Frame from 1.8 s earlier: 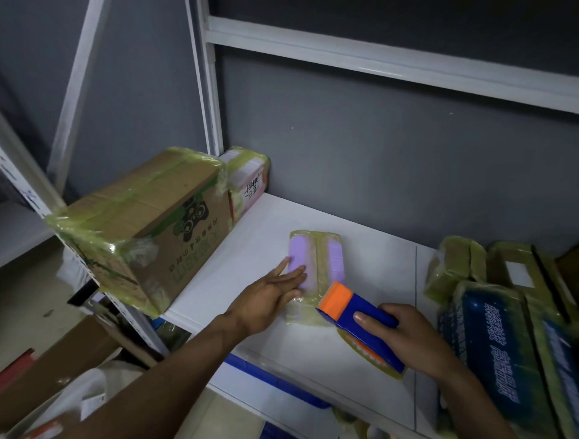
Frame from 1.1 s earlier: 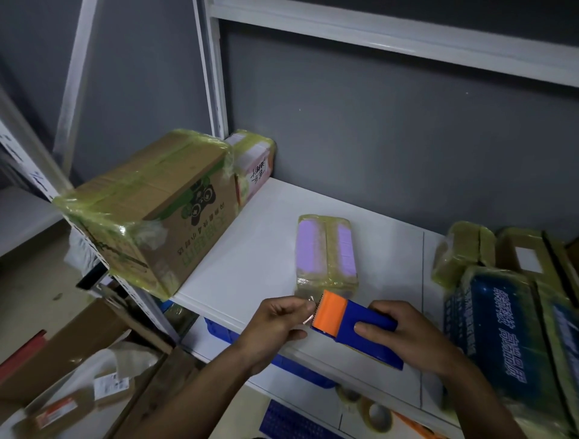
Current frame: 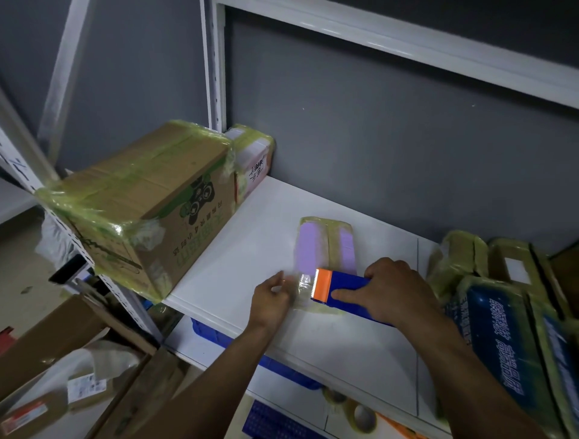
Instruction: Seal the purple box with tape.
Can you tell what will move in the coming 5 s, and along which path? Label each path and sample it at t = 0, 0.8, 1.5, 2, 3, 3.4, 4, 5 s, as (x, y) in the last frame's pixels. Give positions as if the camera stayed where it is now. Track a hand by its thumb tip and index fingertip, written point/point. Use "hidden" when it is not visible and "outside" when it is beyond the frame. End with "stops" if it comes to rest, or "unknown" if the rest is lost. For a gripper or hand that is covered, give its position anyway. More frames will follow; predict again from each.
blue and orange tape dispenser: (353, 295) (356, 297) (375, 306) (361, 304) (348, 312) (341, 306) (348, 298) (381, 292)
small purple taped box: (326, 258) (327, 259) (314, 265) (315, 263) (301, 254) (299, 252) (296, 248) (294, 243)
left hand: (293, 276)/(292, 269) (302, 289)/(308, 271) (287, 289)/(294, 275) (304, 296)/(308, 279) (290, 283)/(305, 265) (296, 287)/(312, 269) (292, 283)/(311, 262) (323, 277)/(314, 248)
right hand: (330, 294)/(367, 287) (337, 297)/(370, 294) (357, 304)/(379, 305) (341, 304)/(370, 300) (334, 309)/(360, 314) (328, 303)/(357, 301) (328, 292)/(363, 288) (375, 286)/(392, 300)

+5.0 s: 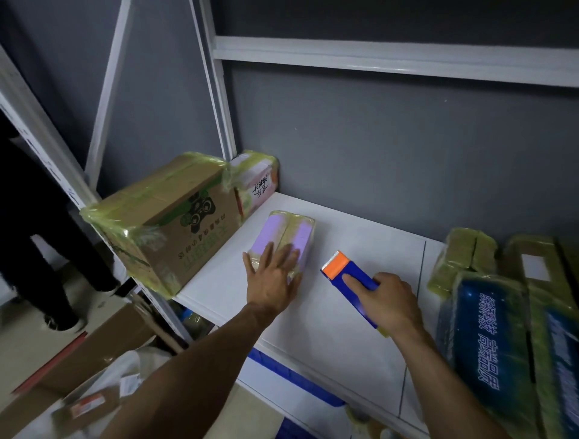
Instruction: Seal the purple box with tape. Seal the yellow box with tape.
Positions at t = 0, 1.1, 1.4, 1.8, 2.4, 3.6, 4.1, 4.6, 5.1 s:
blue and orange tape dispenser: (355, 286) (367, 235) (441, 253) (491, 277) (454, 282) (330, 290) (329, 291) (331, 284) (322, 277)
small purple taped box: (282, 246) (276, 194) stops
small yellow taped box: (463, 260) (463, 260) (463, 260) (463, 255) (378, 283) (303, 316) (297, 316) stops
left hand: (302, 274)/(296, 248) (303, 211)/(308, 191) (400, 239)/(403, 220) (448, 274)/(462, 251) (347, 268)/(373, 264) (275, 325)/(293, 294) (268, 281)/(292, 283) (286, 257)/(295, 257) (279, 256)/(282, 255)
right hand: (346, 279)/(368, 294) (366, 219)/(372, 245) (450, 228)/(442, 259) (522, 252)/(493, 282) (465, 252)/(450, 276) (328, 260)/(335, 293) (321, 260)/(343, 300) (330, 262)/(335, 288) (314, 261)/(335, 284)

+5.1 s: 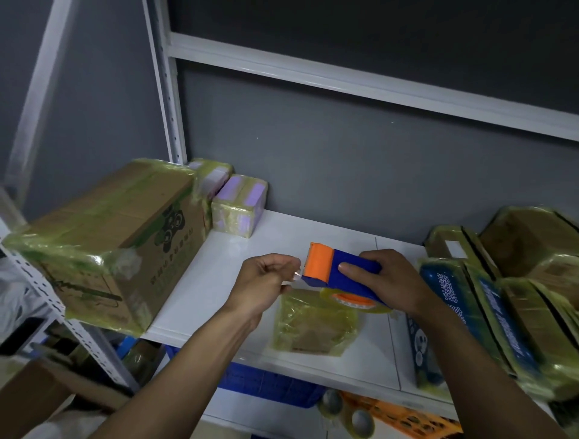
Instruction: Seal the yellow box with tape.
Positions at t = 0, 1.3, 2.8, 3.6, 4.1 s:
blue and orange tape dispenser: (346, 277) (332, 299) (334, 302) (359, 303) (319, 284)
small yellow taped box: (316, 320) (316, 320) (308, 327) (318, 322) (281, 307)
left hand: (295, 264)/(300, 262) (267, 309)/(266, 313) (294, 335)/(290, 297) (299, 333)/(300, 297) (256, 313)/(263, 279)
right hand: (341, 263)/(356, 282) (303, 291)/(339, 280) (303, 293)/(341, 285) (326, 295)/(362, 280) (314, 267)/(322, 259)

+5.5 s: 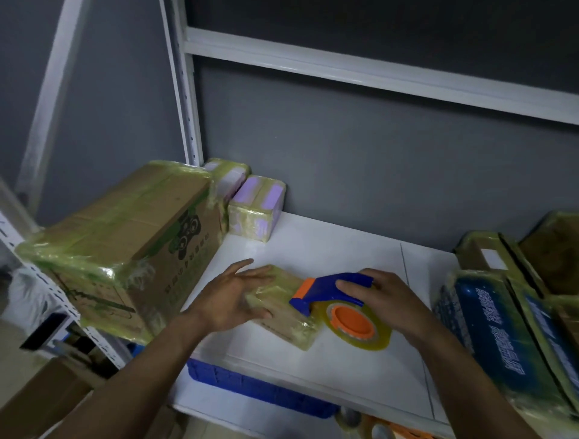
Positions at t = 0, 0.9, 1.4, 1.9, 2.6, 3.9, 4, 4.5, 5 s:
blue and orange tape dispenser: (344, 302) (361, 317) (346, 313) (347, 321) (352, 345) (376, 394) (374, 395) (355, 381) (347, 361)
small yellow taped box: (283, 306) (288, 306) (285, 293) (284, 293) (285, 290) (300, 292) (301, 293) (302, 287) (303, 284)
left hand: (271, 315)/(276, 275) (288, 316)/(287, 281) (306, 337)/(303, 276) (306, 325)/(298, 278) (299, 323)/(307, 287) (306, 324)/(317, 287) (314, 329)/(319, 289) (323, 315)/(318, 291) (327, 314)/(319, 289)
right hand: (337, 283)/(344, 292) (365, 294)/(367, 306) (347, 294)/(356, 304) (350, 305)/(359, 318) (352, 331)/(352, 346) (381, 376)/(373, 394) (377, 375)/(372, 397) (349, 355)/(352, 384) (339, 333)/(348, 357)

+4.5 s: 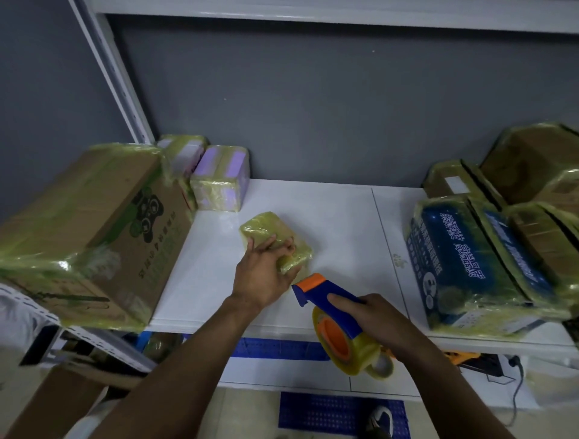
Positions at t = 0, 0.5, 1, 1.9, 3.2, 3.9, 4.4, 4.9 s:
blue and orange tape dispenser: (337, 317) (329, 302) (329, 296) (354, 290) (345, 315) (343, 324) (340, 314) (339, 316)
small yellow taped box: (276, 244) (276, 242) (275, 242) (286, 256) stops
left hand: (301, 266)/(293, 245) (303, 265)/(293, 243) (299, 265)/(294, 242) (286, 290)/(284, 252) (296, 310)/(296, 290) (270, 304)/(264, 307) (248, 319)/(262, 313) (259, 348)/(262, 328)
right hand: (328, 296)/(336, 321) (317, 279)/(330, 299) (308, 285)/(333, 293) (356, 286)/(347, 287) (348, 300)/(332, 304) (334, 299)/(329, 313) (328, 300)/(332, 309) (328, 306)/(335, 311)

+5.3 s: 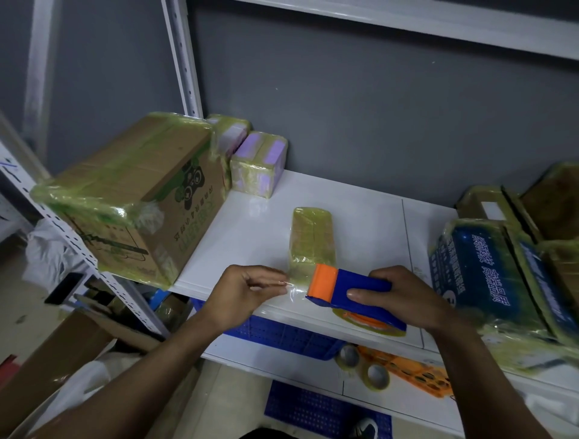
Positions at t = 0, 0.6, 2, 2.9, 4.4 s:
blue and orange tape dispenser: (356, 298) (354, 287) (339, 258) (341, 259) (363, 264)
left hand: (285, 292)/(287, 278) (294, 271)/(295, 267) (279, 249)/(280, 244) (290, 254)/(290, 233) (310, 261)/(313, 248)
right hand: (348, 293)/(360, 300) (346, 289)/(367, 290) (316, 256)/(349, 240) (320, 256)/(352, 247) (339, 265)/(368, 260)

